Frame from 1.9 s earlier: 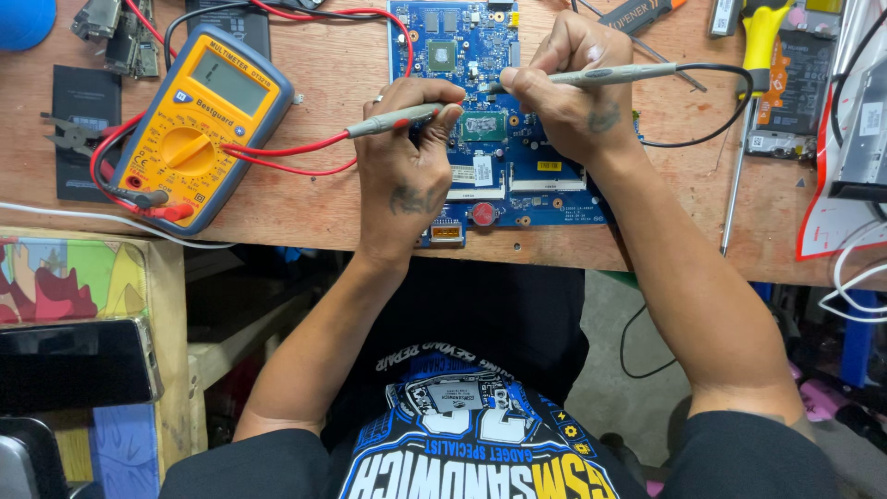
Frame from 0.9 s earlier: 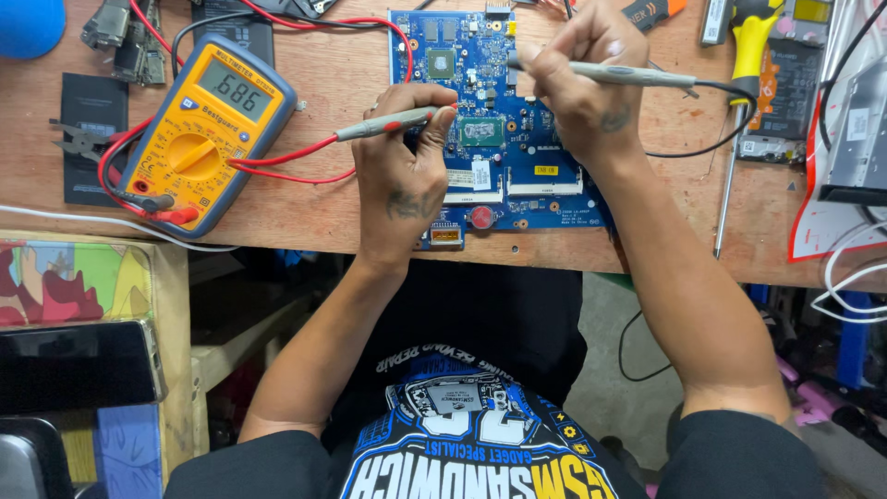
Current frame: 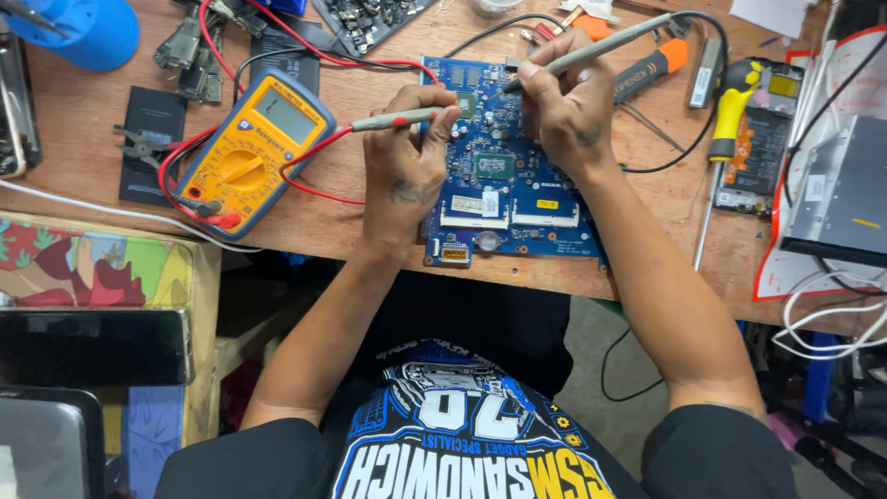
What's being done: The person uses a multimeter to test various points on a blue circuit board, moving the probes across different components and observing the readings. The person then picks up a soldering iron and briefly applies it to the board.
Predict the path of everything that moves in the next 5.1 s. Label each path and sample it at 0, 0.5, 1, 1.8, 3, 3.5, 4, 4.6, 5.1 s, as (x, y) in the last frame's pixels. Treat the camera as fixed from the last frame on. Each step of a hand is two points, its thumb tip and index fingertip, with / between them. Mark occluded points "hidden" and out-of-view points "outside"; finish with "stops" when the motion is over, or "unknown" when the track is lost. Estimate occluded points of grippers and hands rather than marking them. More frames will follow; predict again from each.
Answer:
grey multimeter probe with red lead: (399, 119) (408, 120) (413, 121) stops
grey multimeter probe with black lead: (590, 51) (575, 55) stops
left hand: (457, 108)/(451, 103) (464, 113)/(461, 100) stops
right hand: (530, 65)/(536, 68) (511, 69)/(519, 72) stops

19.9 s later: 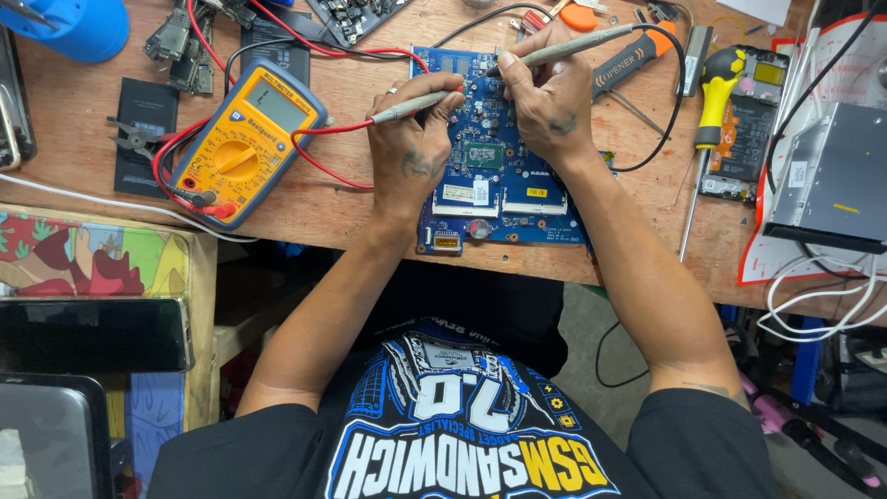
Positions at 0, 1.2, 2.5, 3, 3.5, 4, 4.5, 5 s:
grey multimeter probe with red lead: (417, 105) (421, 91) (436, 95) (439, 97) (438, 98) (431, 98) (455, 115) (455, 112)
grey multimeter probe with black lead: (564, 47) (586, 39) (591, 42) (591, 42) (589, 45) (618, 40) (608, 41) (603, 41)
left hand: (463, 92)/(460, 80) (474, 80)/(471, 78) (487, 85)/(484, 72) (490, 85)/(486, 72) (487, 84)/(485, 74) (487, 86)/(485, 79) (504, 108)/(502, 98) (504, 107)/(503, 96)
right hand: (504, 55)/(512, 63) (526, 42)/(532, 50) (537, 42)/(543, 50) (531, 46)/(539, 54) (530, 46)/(538, 55) (555, 41)/(562, 49) (554, 58)/(557, 66) (551, 58)/(554, 67)

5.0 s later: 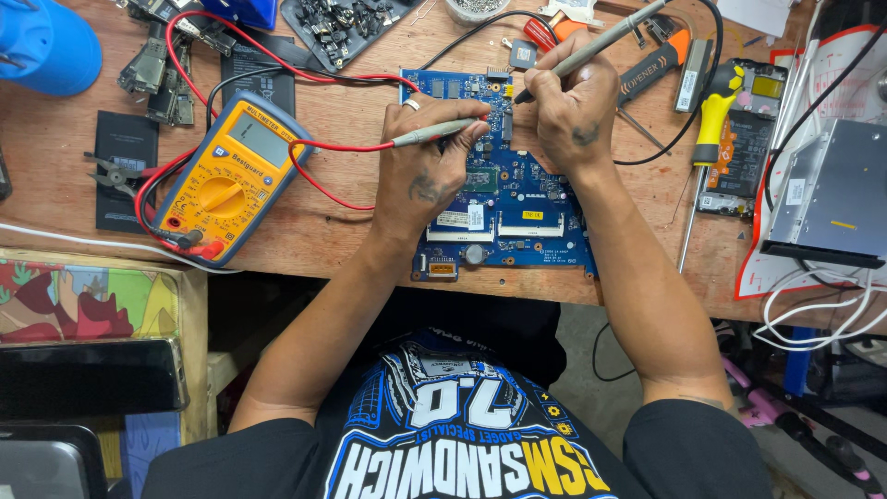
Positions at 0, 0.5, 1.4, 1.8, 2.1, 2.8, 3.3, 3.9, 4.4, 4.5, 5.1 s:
grey multimeter probe with red lead: (438, 130) (436, 129) (433, 125) (432, 123) (421, 114) (406, 102) (382, 127) (422, 195) stops
grey multimeter probe with black lead: (590, 50) (590, 50) (588, 49) (585, 50) (588, 48) (589, 51) (585, 63) (558, 70) (550, 66) stops
left hand: (489, 125)/(488, 113) (487, 124)/(486, 114) (487, 122)/(483, 112) (485, 118)/(481, 109) (479, 109)/(478, 104) (469, 102)/(466, 108) (446, 112)/(446, 117) (472, 176)/(468, 159) (471, 172)/(467, 158) (471, 171)/(466, 159) (466, 174)/(462, 164)
right hand: (536, 68)/(540, 77) (536, 67)/(540, 74) (535, 65)/(535, 75) (533, 65)/(535, 73) (533, 66)/(537, 72) (529, 59)/(540, 69) (521, 81)/(530, 95) (498, 88)/(513, 105) (494, 86)/(508, 101) stops

